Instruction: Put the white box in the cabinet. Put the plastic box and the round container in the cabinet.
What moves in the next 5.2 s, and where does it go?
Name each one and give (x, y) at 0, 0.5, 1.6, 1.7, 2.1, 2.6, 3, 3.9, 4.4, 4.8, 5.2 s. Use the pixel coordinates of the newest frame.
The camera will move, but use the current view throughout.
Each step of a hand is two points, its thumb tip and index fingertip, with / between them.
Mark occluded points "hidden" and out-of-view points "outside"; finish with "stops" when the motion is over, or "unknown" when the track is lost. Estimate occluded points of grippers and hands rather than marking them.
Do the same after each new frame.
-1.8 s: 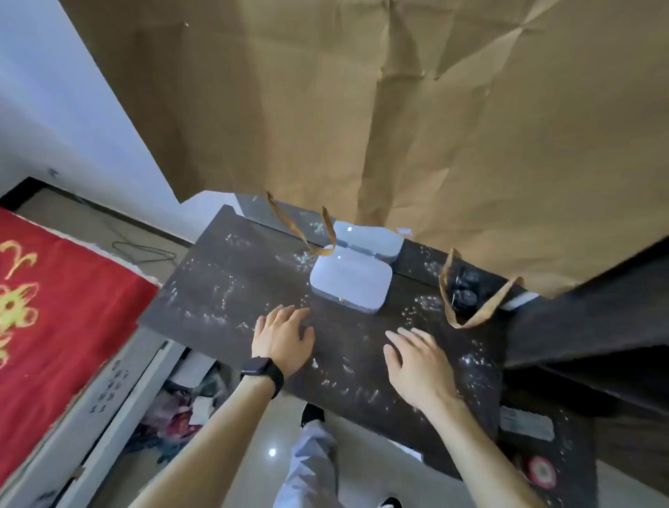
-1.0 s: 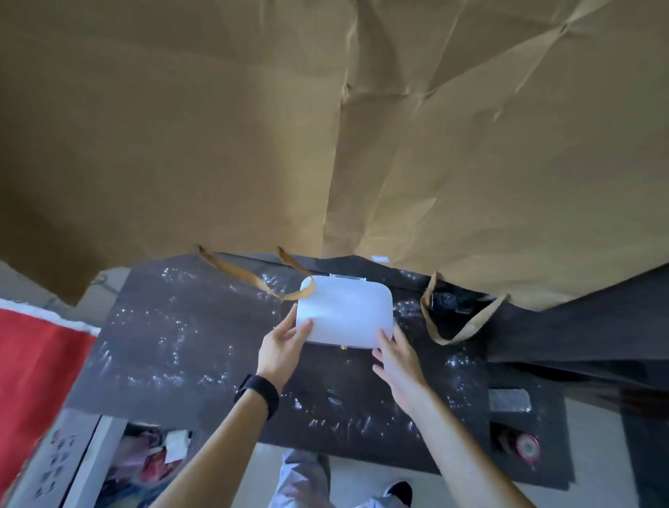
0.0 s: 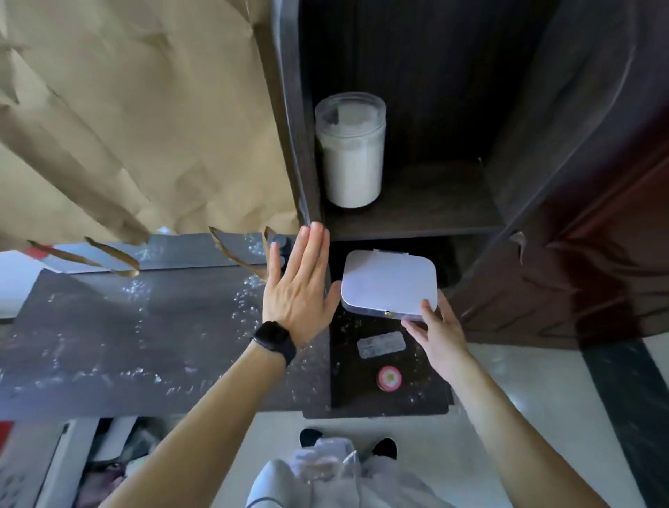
white box with gold clasp: (389, 284) (374, 264) (395, 263) stops
clear flat plastic box: (380, 345) (380, 345) (386, 342) (387, 340) (391, 342) (376, 302) (347, 271) (345, 265) stops
round container with pink lid: (389, 378) (389, 378) (385, 379) (386, 379) (401, 370) (421, 331) (390, 273) (373, 258) stops
small black bottle: (281, 265) (281, 265) (281, 265) (281, 265) (281, 265) (281, 265) (281, 265) (281, 265) (281, 265) (281, 265) (277, 279)
small clear glass bottle: (304, 262) (304, 262) (304, 262) (304, 262) (304, 262) (304, 262) (304, 262) (304, 262) (304, 262) (304, 262) (299, 279)
left hand: (335, 283)/(319, 230) (335, 282)/(320, 231) (369, 350)/(369, 331) (370, 352)/(367, 335) (375, 342)/(372, 338) (376, 313)/(372, 317) (353, 278)/(353, 288) (346, 269)/(355, 283) (305, 311)/(306, 306) (276, 299)/(271, 263) (275, 284)/(276, 270)
right hand: (421, 304)/(425, 289) (400, 264)/(404, 269) (385, 392)/(382, 362) (386, 391)/(382, 362) (401, 384)/(396, 351) (412, 349)/(418, 310) (381, 288)/(390, 250) (364, 277)/(384, 247) (369, 333)/(366, 312) (297, 315)/(296, 296) (295, 285)/(304, 264)

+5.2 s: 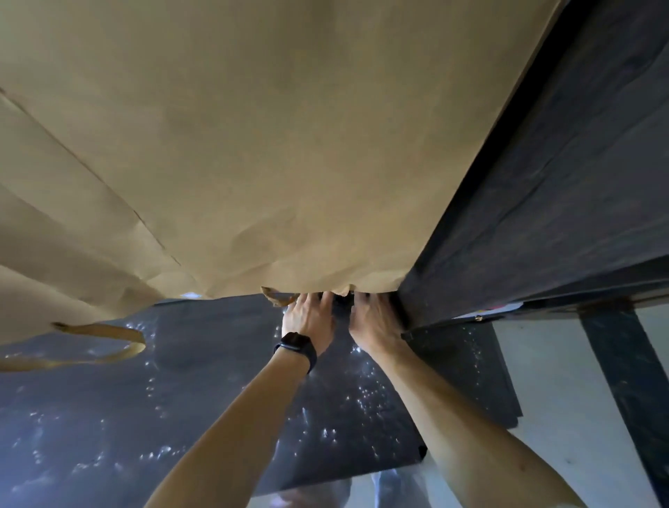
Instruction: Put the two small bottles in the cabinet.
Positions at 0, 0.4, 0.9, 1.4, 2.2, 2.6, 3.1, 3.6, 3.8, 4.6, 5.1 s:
small black bottle: (332, 309) (330, 327) (422, 397) (577, 317) (582, 305) (576, 284) (583, 274) hidden hidden hidden hidden
small clear glass bottle: (359, 305) (358, 330) (482, 396) (632, 379) (641, 409) (646, 403) (611, 362) (537, 299) (560, 308) (564, 294) (589, 308)
left hand: (331, 315)/(325, 294) (326, 345)/(324, 304) (436, 409)/(412, 376) (578, 334)/(558, 295) (573, 359)/(564, 315) (563, 344)/(558, 288) (571, 334)/(566, 310) (525, 353)/(557, 294) (534, 345)/(551, 292) (535, 348)/(553, 292) (542, 363)/(566, 296)
right hand: (353, 313)/(359, 283) (359, 339)/(357, 317) (483, 406)/(469, 387) (625, 384)/(610, 363) (631, 407)/(609, 389) (633, 405)/(613, 384) (604, 365)/(586, 338) (534, 305)/(526, 276) (551, 331)/(541, 298) (543, 326)/(538, 280) (564, 335)/(553, 293)

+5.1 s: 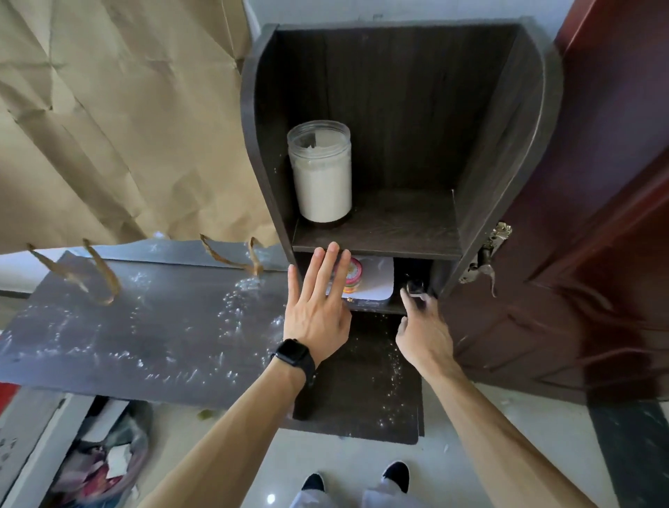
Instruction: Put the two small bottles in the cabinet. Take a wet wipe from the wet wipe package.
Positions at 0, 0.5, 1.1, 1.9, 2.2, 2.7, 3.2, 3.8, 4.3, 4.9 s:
small clear glass bottle: (416, 296) (427, 315) hidden hidden hidden hidden hidden hidden hidden hidden
left hand: (340, 308)/(342, 253) (500, 441)/(522, 407) unknown
right hand: (406, 321)/(405, 288) outside unknown

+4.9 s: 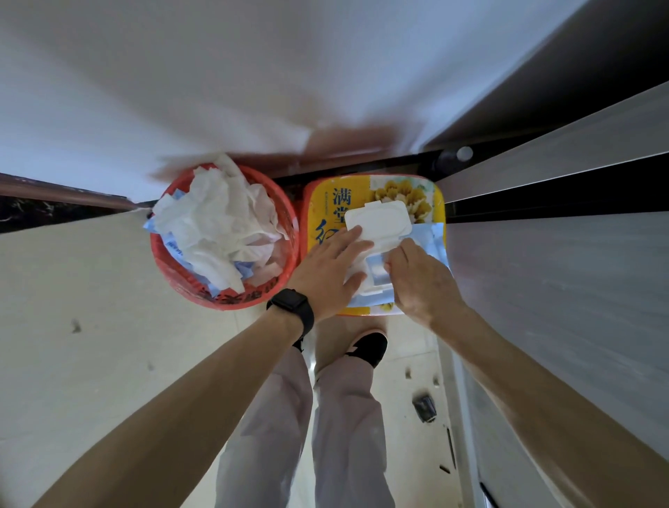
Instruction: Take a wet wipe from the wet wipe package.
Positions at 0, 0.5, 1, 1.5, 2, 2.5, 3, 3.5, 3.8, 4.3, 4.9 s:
blue wet wipe package: (385, 265) (385, 265) (387, 267) (385, 268) (387, 266) (388, 266) (396, 267) (396, 270) (399, 272) (395, 266) (394, 269)
white wet wipe: hidden hidden hidden hidden (400, 264) (424, 257) (508, 282) (374, 343) hidden hidden hidden
left hand: (360, 271)/(368, 239) (359, 272)/(368, 241) (359, 271)/(368, 240) (358, 271)/(368, 242) (358, 270)/(368, 240) (358, 271)/(370, 240) (358, 280)/(393, 256) (361, 252)/(359, 209) (364, 254)/(376, 233) (369, 289)/(389, 264) (372, 306)/(404, 276)
right hand: (408, 278)/(399, 272) (388, 267)/(391, 270) (396, 273)/(398, 279) (385, 277)/(388, 276) (424, 270)/(421, 273) (437, 258)/(436, 256) (535, 279)/(523, 295) (386, 338)/(374, 310) (389, 315)/(412, 264) (398, 329)/(396, 279) (428, 364)/(431, 337)

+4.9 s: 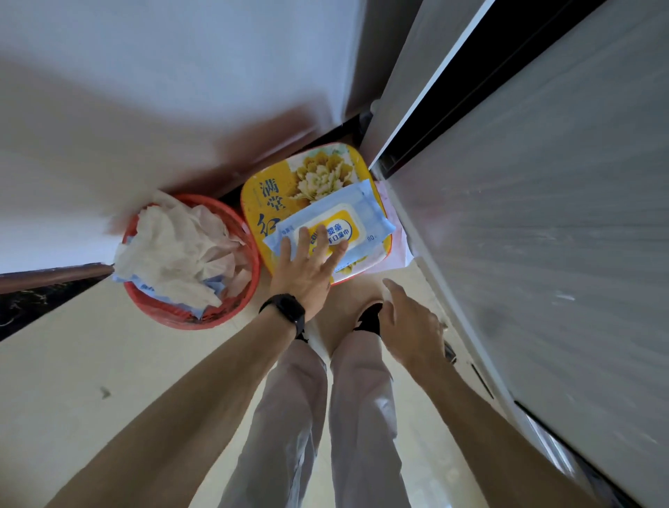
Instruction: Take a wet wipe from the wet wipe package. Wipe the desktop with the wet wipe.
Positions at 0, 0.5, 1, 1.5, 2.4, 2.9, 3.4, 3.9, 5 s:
white wet wipe: hidden (408, 391) hidden hidden hidden hidden outside outside outside
left hand: (324, 271)/(341, 234) (347, 356)/(360, 291) unknown
right hand: (389, 302)/(387, 279) (435, 355)/(421, 386) unknown

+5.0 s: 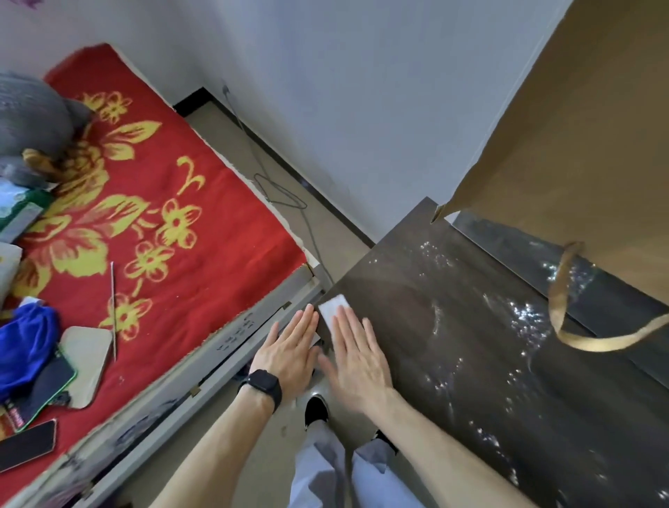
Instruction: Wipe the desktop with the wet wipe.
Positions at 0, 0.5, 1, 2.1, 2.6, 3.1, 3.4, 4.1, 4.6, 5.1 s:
white wet wipe: (337, 315) (364, 325) (442, 309) (482, 260) (426, 211) (398, 222) (361, 342) (320, 306) (446, 379) (522, 393)
left hand: (316, 343)/(314, 309) (316, 344)/(316, 307) (322, 333)/(329, 298) (352, 308)/(363, 272) (352, 308)/(366, 271) (353, 309)/(365, 275) (322, 334)/(335, 304) (295, 321)/(313, 306) (336, 354)/(353, 323) (337, 359)/(351, 325)
right hand: (323, 350)/(341, 315) (346, 359)/(367, 325) (406, 328)/(442, 313) (462, 272)/(489, 258) (401, 223)/(427, 205) (387, 240)/(401, 217) (357, 380)/(362, 344) (311, 344)/(320, 309) (402, 381)/(447, 382) (475, 385)/(520, 392)

